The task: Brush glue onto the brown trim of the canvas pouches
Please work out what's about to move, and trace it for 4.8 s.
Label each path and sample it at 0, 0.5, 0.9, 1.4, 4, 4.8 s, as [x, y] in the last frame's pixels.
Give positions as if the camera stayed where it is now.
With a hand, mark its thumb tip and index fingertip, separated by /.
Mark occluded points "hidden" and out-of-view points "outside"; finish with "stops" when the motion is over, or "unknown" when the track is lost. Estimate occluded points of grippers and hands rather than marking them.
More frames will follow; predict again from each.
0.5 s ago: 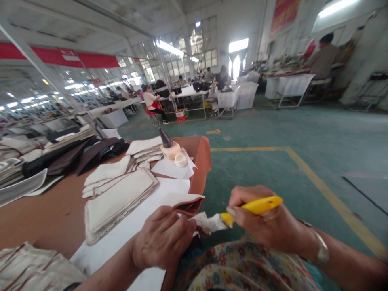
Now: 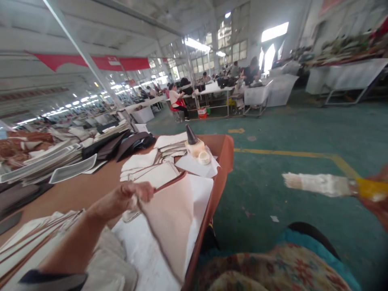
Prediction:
yellow-handled glue brush: [265, 208] [250, 193] [234, 191] [232, 197] [235, 160] [210, 160]
canvas pouch with brown trim: [183, 233] [168, 242] [177, 242] [192, 256] hidden hidden
canvas pouch with brown trim: [153, 179] [153, 179] [153, 179] [153, 179] [157, 180] [175, 192]

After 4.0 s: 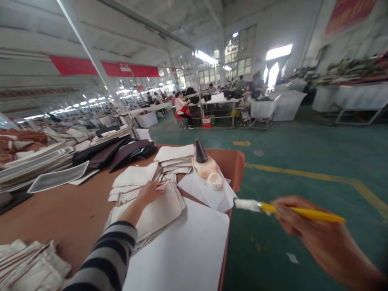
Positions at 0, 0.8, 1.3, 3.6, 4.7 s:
yellow-handled glue brush: [280, 210] [227, 192] [249, 189] hidden outside
canvas pouch with brown trim: [155, 210] [182, 265] outside outside outside
left hand: [164, 190]/[160, 187] [172, 228]/[169, 239] [191, 253]/[195, 251] [159, 259]/[154, 255] outside
right hand: [278, 207]/[273, 210] [223, 191]/[222, 192] [247, 182]/[250, 190] unknown

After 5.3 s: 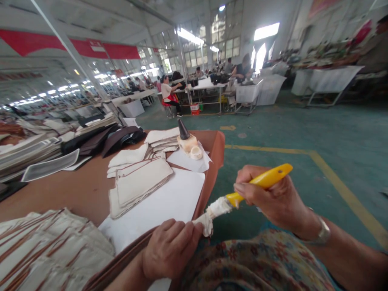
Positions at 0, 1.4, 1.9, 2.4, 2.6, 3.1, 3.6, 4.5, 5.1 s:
yellow-handled glue brush: [240, 196] hidden hidden [225, 158] [204, 146] [200, 154] [213, 152] [263, 178] [245, 221]
canvas pouch with brown trim: [142, 255] outside [48, 257] hidden hidden hidden hidden hidden hidden
canvas pouch with brown trim: [144, 180] [144, 180] [144, 180] [151, 177] [148, 177] [156, 184] [166, 194] [183, 231] [170, 224]
left hand: [196, 241]/[202, 226] outside [148, 170]/[145, 167] [157, 162]/[156, 163] [154, 163]/[154, 164] [158, 174]/[158, 181] [172, 181]/[174, 186] [191, 224]/[197, 215] [194, 233]/[200, 218]

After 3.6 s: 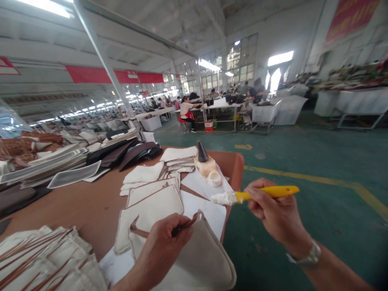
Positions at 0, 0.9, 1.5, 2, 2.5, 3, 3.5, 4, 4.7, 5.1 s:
yellow-handled glue brush: [250, 195] outside outside outside [335, 249] [291, 238] [312, 275] [246, 278] outside outside
canvas pouch with brown trim: [191, 259] outside outside outside [160, 279] [185, 289] outside outside outside outside
left hand: [196, 227]/[195, 232] outside outside [175, 236]/[169, 226] [165, 226]/[160, 226] [187, 237]/[181, 241] [191, 266]/[194, 260] outside outside outside
right hand: [247, 188]/[248, 195] [386, 289]/outside unknown

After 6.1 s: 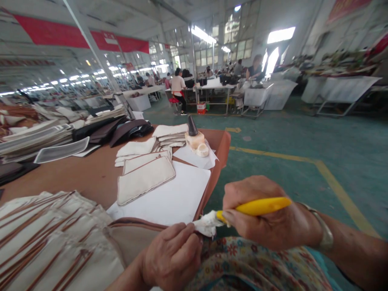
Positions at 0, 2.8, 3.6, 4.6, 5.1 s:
yellow-handled glue brush: [236, 213] hidden [247, 196] [241, 215] [247, 177]
canvas pouch with brown trim: [146, 179] [165, 191] [189, 230] [186, 219] [191, 211]
left hand: [196, 250]/[203, 246] [172, 180]/[168, 184] [193, 214]/[187, 223] [202, 250]/[203, 243] [153, 152]/[175, 157]

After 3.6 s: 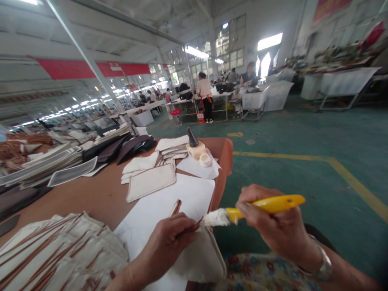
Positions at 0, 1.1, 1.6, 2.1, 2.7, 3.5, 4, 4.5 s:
yellow-handled glue brush: [247, 211] [242, 233] [247, 189] [250, 164] [208, 156] [218, 158] [215, 186] [237, 181]
canvas pouch with brown trim: [194, 251] [191, 238] [190, 233] [172, 242] [188, 221] [187, 236] [194, 241] [183, 249]
left hand: [197, 233]/[191, 242] [207, 274]/[209, 265] [148, 177]/[172, 176] [147, 198]/[149, 206] [179, 212]/[177, 212] [185, 214]/[184, 214] [198, 218]/[199, 218] [197, 228]/[203, 228]
right hand: [235, 199]/[240, 214] [238, 229]/[250, 242] unknown

